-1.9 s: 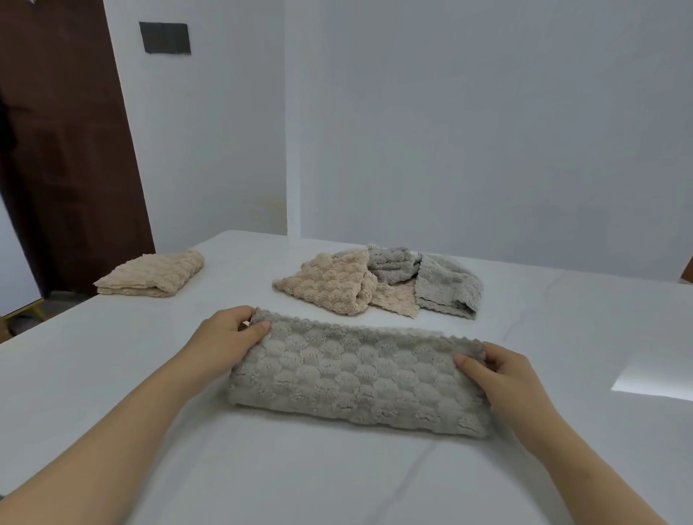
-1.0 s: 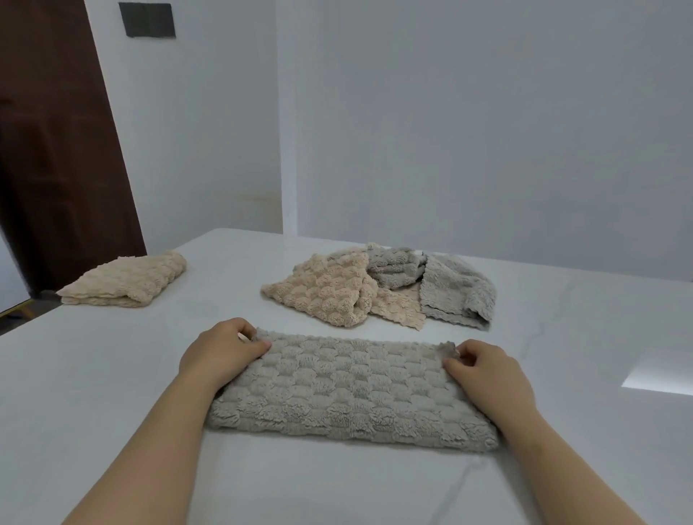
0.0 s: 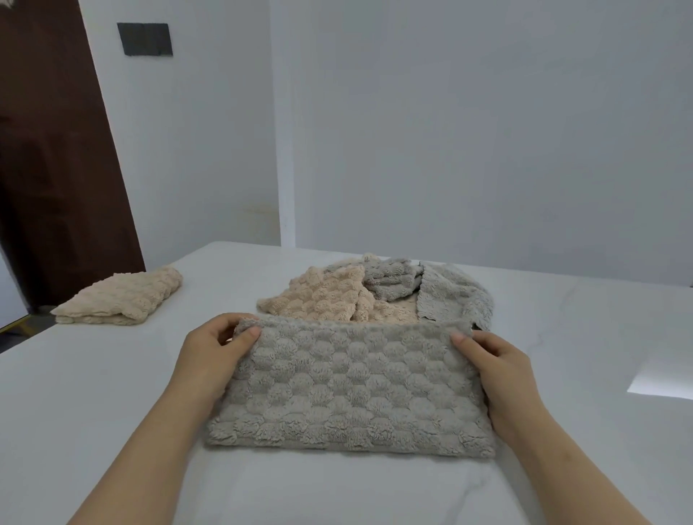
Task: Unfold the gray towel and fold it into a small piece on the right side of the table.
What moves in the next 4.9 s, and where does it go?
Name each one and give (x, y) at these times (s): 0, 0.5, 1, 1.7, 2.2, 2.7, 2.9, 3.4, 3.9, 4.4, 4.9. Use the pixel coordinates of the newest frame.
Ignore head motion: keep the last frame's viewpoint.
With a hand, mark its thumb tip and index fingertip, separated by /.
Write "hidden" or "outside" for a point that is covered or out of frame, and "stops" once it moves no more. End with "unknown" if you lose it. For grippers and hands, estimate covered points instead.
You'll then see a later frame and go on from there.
gray textured towel: (353, 385) (347, 369) (345, 377) (357, 391) (373, 383) (375, 388) (360, 393) (296, 407) (291, 403) (294, 402) (283, 395)
left hand: (262, 327)/(263, 320) (245, 298)/(235, 299) (235, 310)/(239, 302) (275, 361)/(275, 328) (387, 393)/(370, 354) (352, 365)/(348, 329) (322, 393)/(324, 362) (260, 332)/(270, 329) (271, 355)/(269, 339) (283, 351)/(290, 350) (281, 359)/(278, 340)
right hand: (446, 336)/(445, 344) (453, 325)/(458, 320) (448, 315)/(452, 317) (429, 348)/(429, 312) (449, 362)/(452, 327) (446, 362)/(458, 345) (423, 359)/(432, 360) (311, 351)/(307, 352) (287, 385)/(294, 369) (303, 411)/(291, 393) (271, 412)/(279, 388)

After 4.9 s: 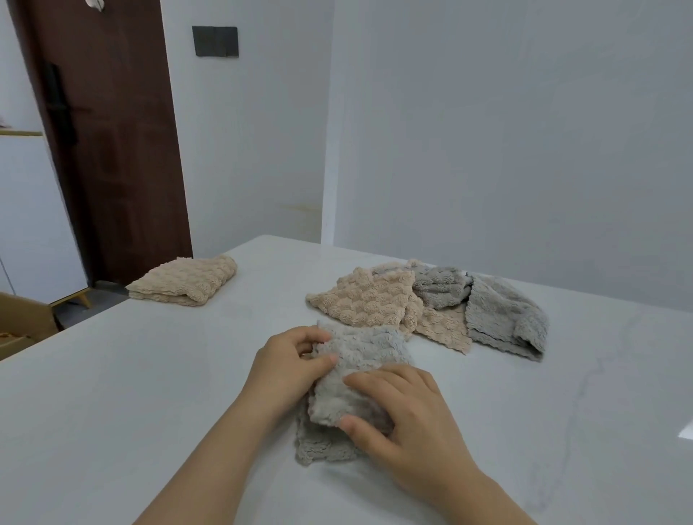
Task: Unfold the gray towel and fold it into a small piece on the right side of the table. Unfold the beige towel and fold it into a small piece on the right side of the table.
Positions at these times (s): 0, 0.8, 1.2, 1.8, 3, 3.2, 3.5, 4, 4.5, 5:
gray textured towel: (344, 390) (363, 398) (371, 408) (378, 397) outside outside outside outside outside outside
left hand: (340, 355)/(339, 336) (349, 384)/(350, 357) (359, 394)/(351, 365) (344, 388)/(320, 385) (604, 372)/(618, 349) outside outside outside outside (689, 354)/(666, 349)
right hand: (340, 405)/(341, 382) (368, 389)/(366, 357) (389, 386)/(377, 372) (396, 397)/(411, 401) (692, 398)/(675, 402) outside outside outside outside outside

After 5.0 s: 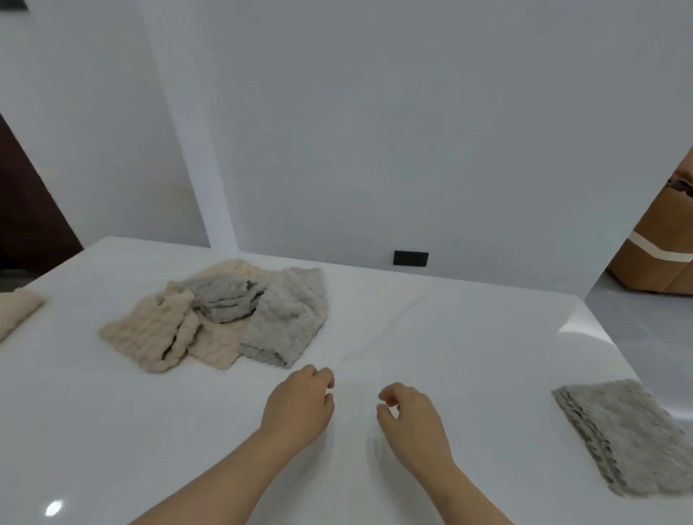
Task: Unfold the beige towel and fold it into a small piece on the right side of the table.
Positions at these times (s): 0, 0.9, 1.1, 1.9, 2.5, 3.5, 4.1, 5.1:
beige textured towel: (155, 330) (147, 324) (134, 338) (106, 388) (123, 395) (133, 409) (120, 429) (137, 424)
left hand: (327, 379)/(330, 369) (142, 341)/(152, 326) (118, 354)/(129, 340) (66, 394)/(60, 375) (95, 403)/(84, 378) (90, 403)/(68, 364) (73, 390)/(54, 426) (85, 389)/(84, 397)
right hand: (379, 397)/(374, 386) (180, 363)/(183, 350) (176, 375)/(173, 368) (122, 411)/(136, 377) (131, 407)/(148, 375) (161, 413)/(170, 406) (127, 420)/(141, 423) (167, 410)/(172, 415)

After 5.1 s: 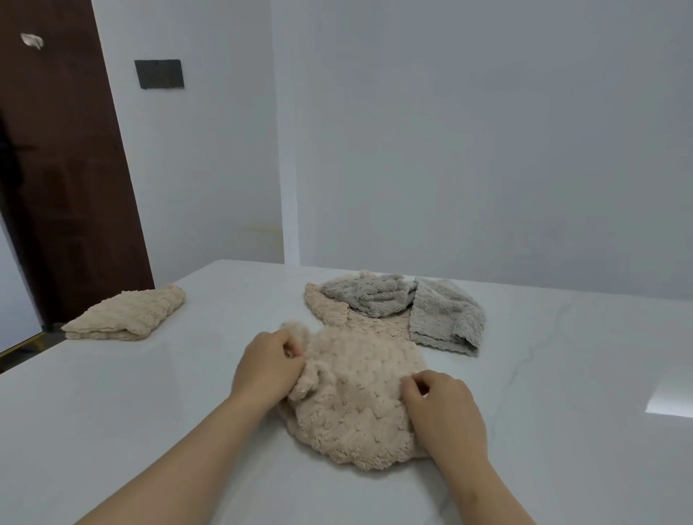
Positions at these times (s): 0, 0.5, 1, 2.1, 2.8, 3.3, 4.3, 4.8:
beige textured towel: (355, 398) (356, 403) (343, 392) (336, 386) (332, 398) (335, 396) (350, 421) (348, 439)
left hand: (300, 353)/(308, 356) (347, 385)/(335, 362) (292, 353)/(284, 337) (273, 413)/(273, 398) (272, 440)/(263, 418) (270, 383)/(250, 396) (256, 391)/(265, 386) (261, 383)/(265, 398)
right hand: (408, 370)/(400, 384) (381, 373)/(389, 352) (375, 365)/(380, 322) (386, 429)/(381, 413) (404, 442)/(425, 427) (421, 402)/(423, 403) (442, 404)/(434, 403) (440, 411)/(435, 417)

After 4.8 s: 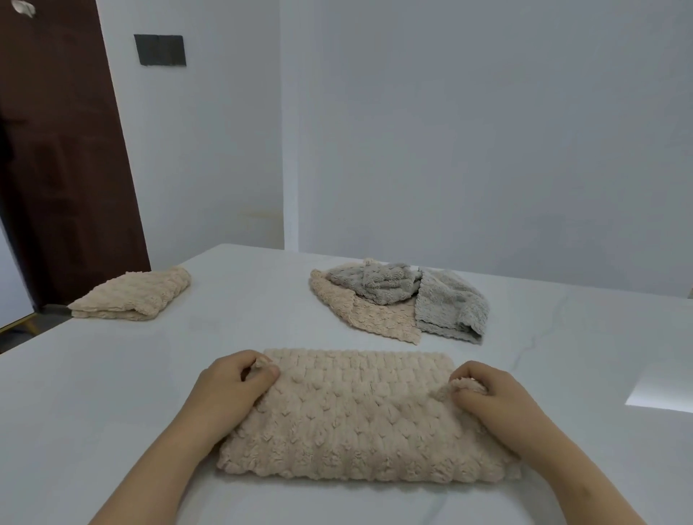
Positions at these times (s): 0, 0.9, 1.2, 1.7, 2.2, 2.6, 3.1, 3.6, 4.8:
beige textured towel: (364, 417) (360, 397) (358, 404) (361, 407) (365, 393) (366, 388) (378, 402) (390, 403) (411, 391)
left hand: (278, 363)/(282, 377) (282, 342)/(275, 346) (286, 348)/(280, 351) (284, 369)/(280, 356) (273, 328)/(272, 336) (269, 326)/(267, 320) (306, 361)/(302, 328) (325, 383)/(326, 349) (390, 369)/(389, 328)
right hand: (451, 393)/(447, 398) (445, 356)/(455, 370) (440, 361)/(437, 354) (442, 374)/(437, 362) (456, 349)/(451, 349) (462, 330)/(462, 335) (459, 350)/(463, 328) (465, 411)/(467, 366) (482, 364)/(490, 362)

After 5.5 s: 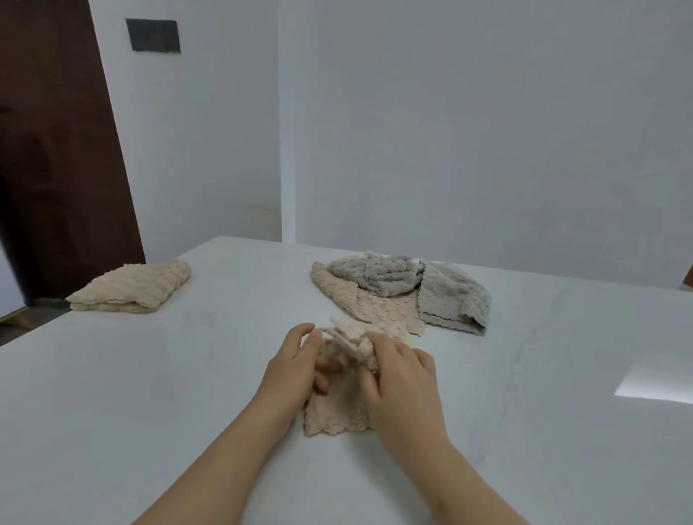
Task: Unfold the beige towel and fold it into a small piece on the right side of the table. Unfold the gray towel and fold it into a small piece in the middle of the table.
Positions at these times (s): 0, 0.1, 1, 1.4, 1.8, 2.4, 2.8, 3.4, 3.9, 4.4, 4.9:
beige textured towel: (346, 379) (344, 375) (357, 376) (361, 377) (361, 375) (355, 354) (382, 276) (548, 264) (581, 273) (590, 278) (605, 262)
left hand: (318, 328)/(325, 321) (319, 329)/(337, 329) (349, 375)/(345, 344) (350, 381)/(347, 349) (353, 379)/(303, 367) (330, 362)/(313, 327) (358, 285)/(353, 269) (522, 263)/(535, 256) (563, 278)/(569, 268) (581, 284)/(571, 275) (554, 274)/(554, 273)
right hand: (363, 367)/(355, 351) (350, 389)/(343, 377) (366, 377)/(372, 343) (368, 383)/(373, 351) (396, 375)/(416, 373) (375, 343)/(388, 351) (410, 270)/(414, 280) (581, 266)/(577, 268) (607, 276)/(603, 275) (618, 284)/(620, 283) (617, 274)/(615, 276)

